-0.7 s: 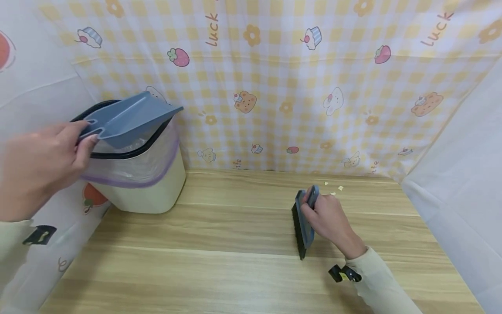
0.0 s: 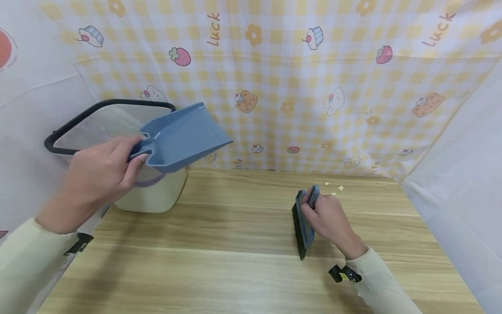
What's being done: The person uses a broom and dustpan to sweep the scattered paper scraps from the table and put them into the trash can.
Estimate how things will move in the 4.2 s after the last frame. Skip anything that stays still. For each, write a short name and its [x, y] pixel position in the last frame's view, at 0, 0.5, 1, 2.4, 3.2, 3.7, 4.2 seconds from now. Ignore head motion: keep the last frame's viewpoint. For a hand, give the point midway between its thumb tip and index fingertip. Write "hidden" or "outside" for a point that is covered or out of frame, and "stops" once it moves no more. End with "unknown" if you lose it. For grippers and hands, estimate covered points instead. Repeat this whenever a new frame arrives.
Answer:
blue dustpan: [184, 138] [213, 164] [241, 192] [264, 223] stops
left hand: [137, 148] [171, 170] [206, 195] [237, 217] stops

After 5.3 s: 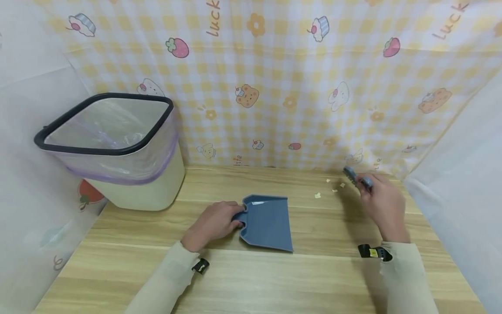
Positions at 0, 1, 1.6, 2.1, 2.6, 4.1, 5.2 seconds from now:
small blue hand broom: [356, 179] [326, 187] [318, 213] [345, 217] [324, 223] [293, 217] [309, 216]
pale yellow paper scraps: [332, 188] [318, 194] [312, 220] [311, 222] [307, 221] [255, 219] [255, 219]
right hand: [355, 181] [329, 189] [322, 214] [340, 206] [319, 212] [296, 198] [311, 198]

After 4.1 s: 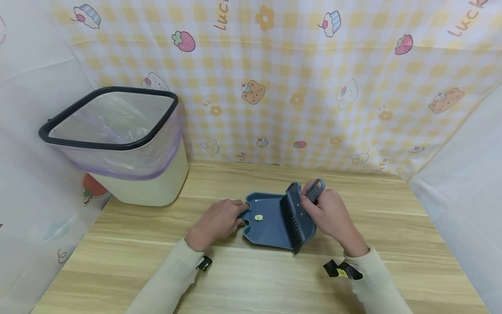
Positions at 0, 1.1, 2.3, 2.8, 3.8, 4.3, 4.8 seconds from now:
blue dustpan: [267, 221] [270, 223] [260, 197] [253, 176] [189, 128] [141, 115] [107, 112]
small blue hand broom: [298, 216] [315, 216] [315, 218] stops
pale yellow paper scraps: [258, 217] [258, 217] [249, 196] [240, 177] [178, 131] [131, 120] [94, 118]
left hand: [243, 215] [246, 216] [231, 195] [218, 174] [144, 129] [92, 119] [49, 120]
right hand: [301, 198] [316, 198] [318, 199] stops

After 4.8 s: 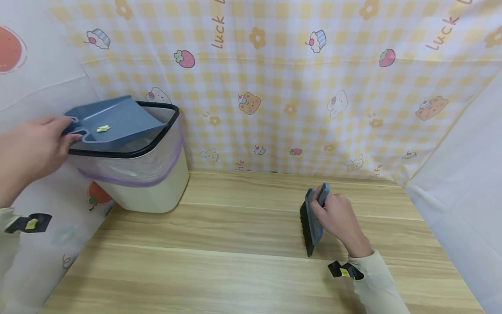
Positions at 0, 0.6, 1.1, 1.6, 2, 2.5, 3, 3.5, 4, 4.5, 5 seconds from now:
blue dustpan: [115, 123] [96, 113] [109, 110] [111, 109] [95, 102] [100, 102] [126, 108] [175, 124] [217, 150] [242, 176] [259, 197]
pale yellow paper scraps: [103, 128] [93, 131] [110, 137] hidden hidden hidden hidden hidden hidden hidden hidden
left hand: [63, 131] [40, 123] [52, 106] [52, 102] [41, 108] [48, 117] [77, 128] [129, 139] [174, 158] [205, 180] [228, 198]

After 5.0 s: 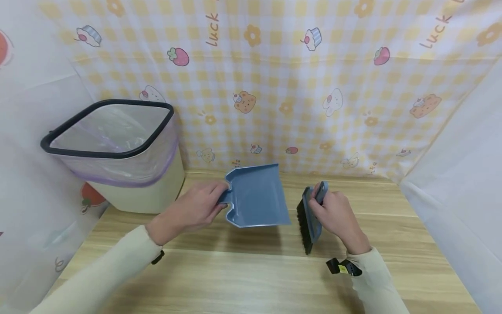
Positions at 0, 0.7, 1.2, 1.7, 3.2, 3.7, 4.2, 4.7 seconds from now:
blue dustpan: [256, 196] [268, 219] [269, 224] [269, 226] [270, 227] [269, 227] [268, 228] [265, 229]
small blue hand broom: [310, 217] [310, 217] [310, 217] [310, 218] [310, 217] [306, 215] [277, 216] [271, 222]
left hand: [224, 197] [238, 215] [242, 219] stops
right hand: [311, 200] [312, 200] [311, 200] [311, 200] [310, 199] [303, 204] [289, 223] [279, 232]

